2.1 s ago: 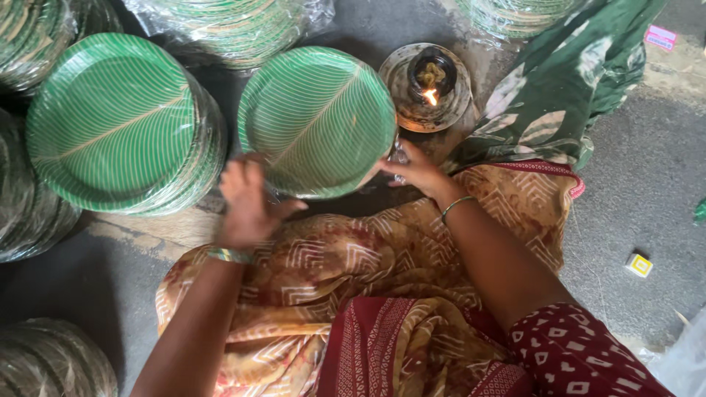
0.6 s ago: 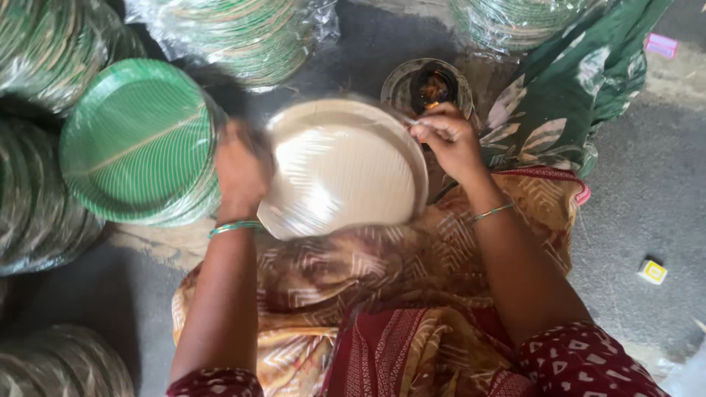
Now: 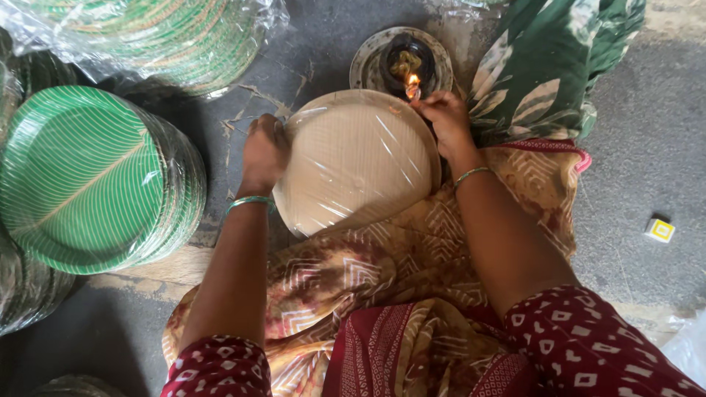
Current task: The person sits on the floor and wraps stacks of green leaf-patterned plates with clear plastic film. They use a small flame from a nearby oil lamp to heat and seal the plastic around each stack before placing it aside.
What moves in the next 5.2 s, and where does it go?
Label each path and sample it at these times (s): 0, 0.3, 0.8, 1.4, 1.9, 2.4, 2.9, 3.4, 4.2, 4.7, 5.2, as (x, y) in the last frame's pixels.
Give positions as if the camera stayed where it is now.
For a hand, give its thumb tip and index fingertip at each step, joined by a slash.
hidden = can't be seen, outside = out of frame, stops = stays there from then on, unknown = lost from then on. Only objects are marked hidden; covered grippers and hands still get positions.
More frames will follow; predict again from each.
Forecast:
plastic-wrapped bundle of green plates: (355, 163) (339, 170) (324, 216) (355, 163) (349, 162) (282, 237) (68, 219) (59, 210) stops
plastic-wrapped bundle of green plates: hidden hidden hidden hidden hidden hidden hidden outside (221, 129) (298, 218) (270, 167)
left hand: (279, 125)/(276, 125) (249, 135)/(249, 135) (291, 161)/(294, 155) (281, 189)/(269, 181) (299, 187)/(276, 186) (291, 270)/(229, 243) (166, 271)/(94, 269) (114, 97)/outside unknown
right hand: (419, 105)/(426, 102) (404, 112)/(414, 105) (350, 155)/(344, 141) (414, 87)/(410, 89) (414, 99)/(414, 103) (401, 169)/(370, 128) (212, 218)/(193, 196) (302, 169)/(293, 164) (385, 124)/(382, 95) (397, 78)/(379, 92) (420, 40)/(403, 55)

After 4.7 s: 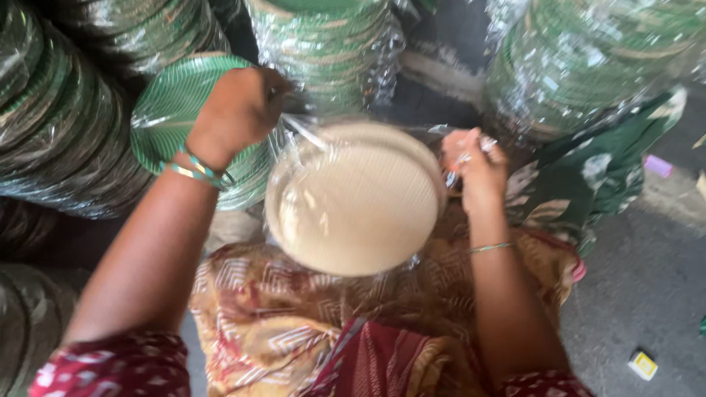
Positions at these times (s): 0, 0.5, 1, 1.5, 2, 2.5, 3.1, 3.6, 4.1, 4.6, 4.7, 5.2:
plastic-wrapped bundle of green plates: (356, 198) (367, 144) (349, 165) (357, 161) (362, 163) (433, 235) (433, 56) (376, 192) (390, 191) (376, 188) (381, 192) (385, 200)
left hand: (284, 93)/(288, 83) (245, 85)/(251, 81) (292, 234)/(274, 233) (321, 198)/(307, 205) (313, 202)/(316, 205) (302, 137)/(301, 131) (291, 114)/(290, 102) (335, 132)/(331, 130) (367, 120)/(361, 122) (343, 117)/(348, 119) (344, 125)/(348, 127) (317, 125)/(324, 135)
right hand: (474, 130)/(454, 136) (513, 103)/(494, 110) (427, 214)/(434, 213) (394, 213)/(401, 226) (416, 208)/(411, 211) (463, 156)/(462, 161) (451, 143)/(446, 150) (441, 166)/(442, 165) (455, 167)/(468, 170) (428, 192)/(429, 176) (418, 187)/(412, 176) (357, 147)/(357, 143)

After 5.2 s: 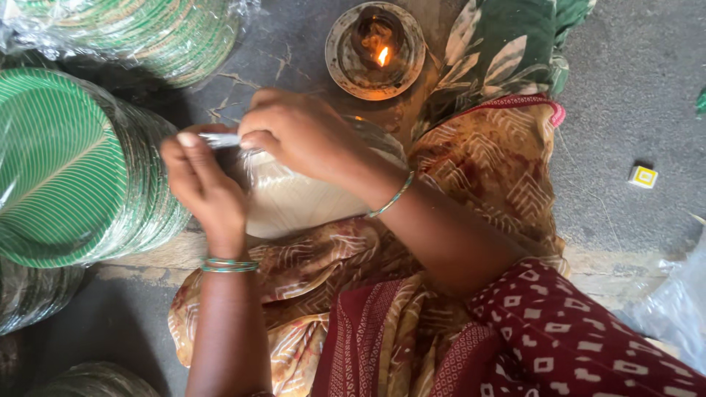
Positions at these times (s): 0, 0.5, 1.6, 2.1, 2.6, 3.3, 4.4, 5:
plastic-wrapped bundle of green plates: (314, 182) (362, 136) (268, 135) (286, 132) (325, 144) (314, 167) (310, 157) (293, 199)
left hand: (193, 139)/(213, 141) (324, 178)/(295, 170) (294, 219)/(249, 188) (278, 210)/(273, 208) (227, 203)/(219, 198) (234, 153)/(226, 138) (211, 112)/(216, 111) (290, 125)/(286, 121)
right hand: (252, 139)/(250, 133) (425, 70)/(419, 71) (364, 107)/(359, 80) (378, 156)/(382, 164) (389, 115)/(390, 114) (375, 46)/(376, 48) (385, 106)/(389, 82) (316, 138)/(308, 128)

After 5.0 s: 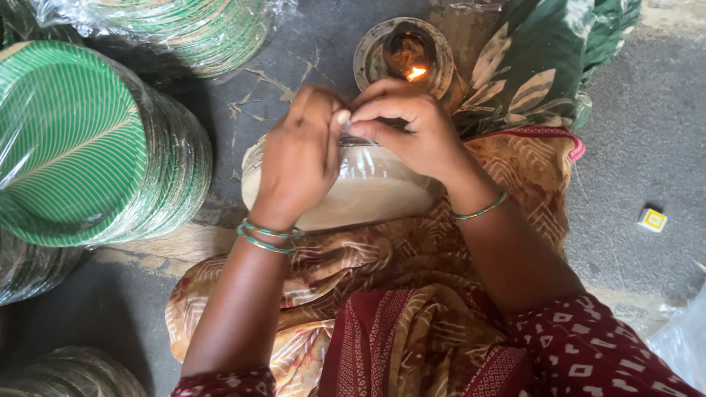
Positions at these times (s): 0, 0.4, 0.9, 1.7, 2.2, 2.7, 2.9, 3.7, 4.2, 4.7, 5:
plastic-wrapped bundle of green plates: (344, 182) (380, 136) (361, 134) (127, 131) outside stops
plastic-wrapped bundle of green plates: outside outside outside outside outside outside outside (240, 105) (303, 132) (291, 123) (277, 124)
left hand: (337, 114)/(334, 110) (280, 128)/(278, 137) (306, 148)/(286, 140) (190, 211)/(179, 204) (127, 167)/(68, 134) outside outside (120, 144)/(117, 120) (264, 203)/(246, 206) (261, 189)/(271, 196) (235, 197)/(238, 189)
right hand: (357, 130)/(352, 120) (436, 72)/(434, 71) (425, 76)/(422, 81) (285, 86)/(270, 83) (243, 138)/(236, 131) (386, 84)/(380, 79) (371, 84)/(364, 76) (379, 64)/(363, 65) (382, 160)/(403, 145) (372, 157)/(375, 169) (372, 139)/(368, 135)

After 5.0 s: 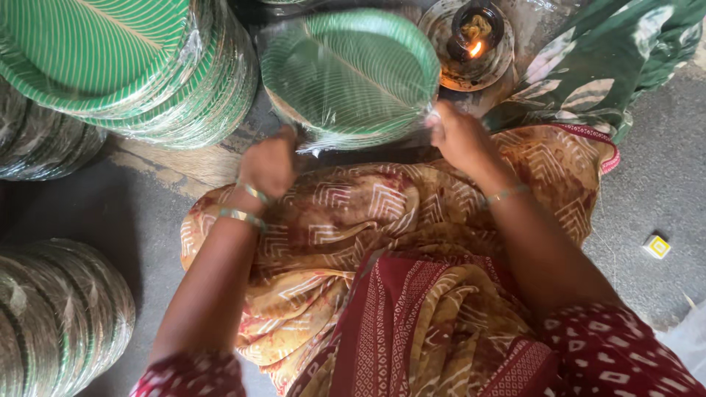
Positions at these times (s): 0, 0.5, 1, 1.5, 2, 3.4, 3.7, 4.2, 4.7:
plastic-wrapped bundle of green plates: (351, 79) outside outside (378, 123) (395, 115) (409, 120) (400, 121) (385, 109) (339, 80)
left hand: (288, 141)/(291, 135) (261, 18)/(264, 21) (268, 53)/(279, 54) (317, 53)/(312, 52) (359, 27)/(350, 34) (350, 119)/(334, 114) (355, 123)/(327, 112) (344, 135)/(304, 78) (295, 141)/(271, 110)
right hand: (436, 119)/(433, 114) (449, 31)/(446, 39) (440, 86)/(439, 91) (452, 84)/(453, 85) (472, 72)/(490, 72) (486, 71)/(479, 72) (468, 79)/(466, 82) (464, 114)/(464, 82) (406, 137)/(411, 124)

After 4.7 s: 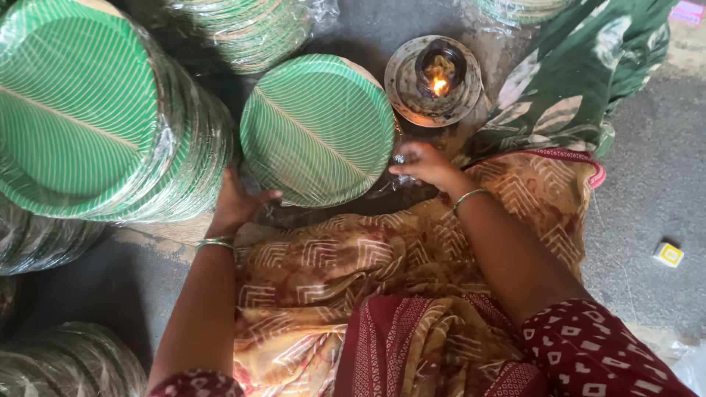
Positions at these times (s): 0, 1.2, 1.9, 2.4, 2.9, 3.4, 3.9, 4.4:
plastic-wrapped bundle of green plates: (317, 130) (325, 148) (400, 129) (385, 138) (383, 155) (413, 125) (398, 123) (277, 155)
left hand: (283, 195)/(257, 170) (247, 100)/(241, 94) (318, 82)/(317, 87) (275, 101)/(281, 99) (359, 117)/(352, 114) (325, 147)/(315, 140) (332, 148)/(305, 140) (329, 212)/(285, 194)
right hand: (392, 170)/(396, 155) (431, 97)/(424, 99) (457, 96)/(473, 93) (429, 127)/(435, 106) (375, 141)/(371, 130) (469, 79)/(465, 78) (449, 90)/(446, 92) (466, 102)/(423, 75)

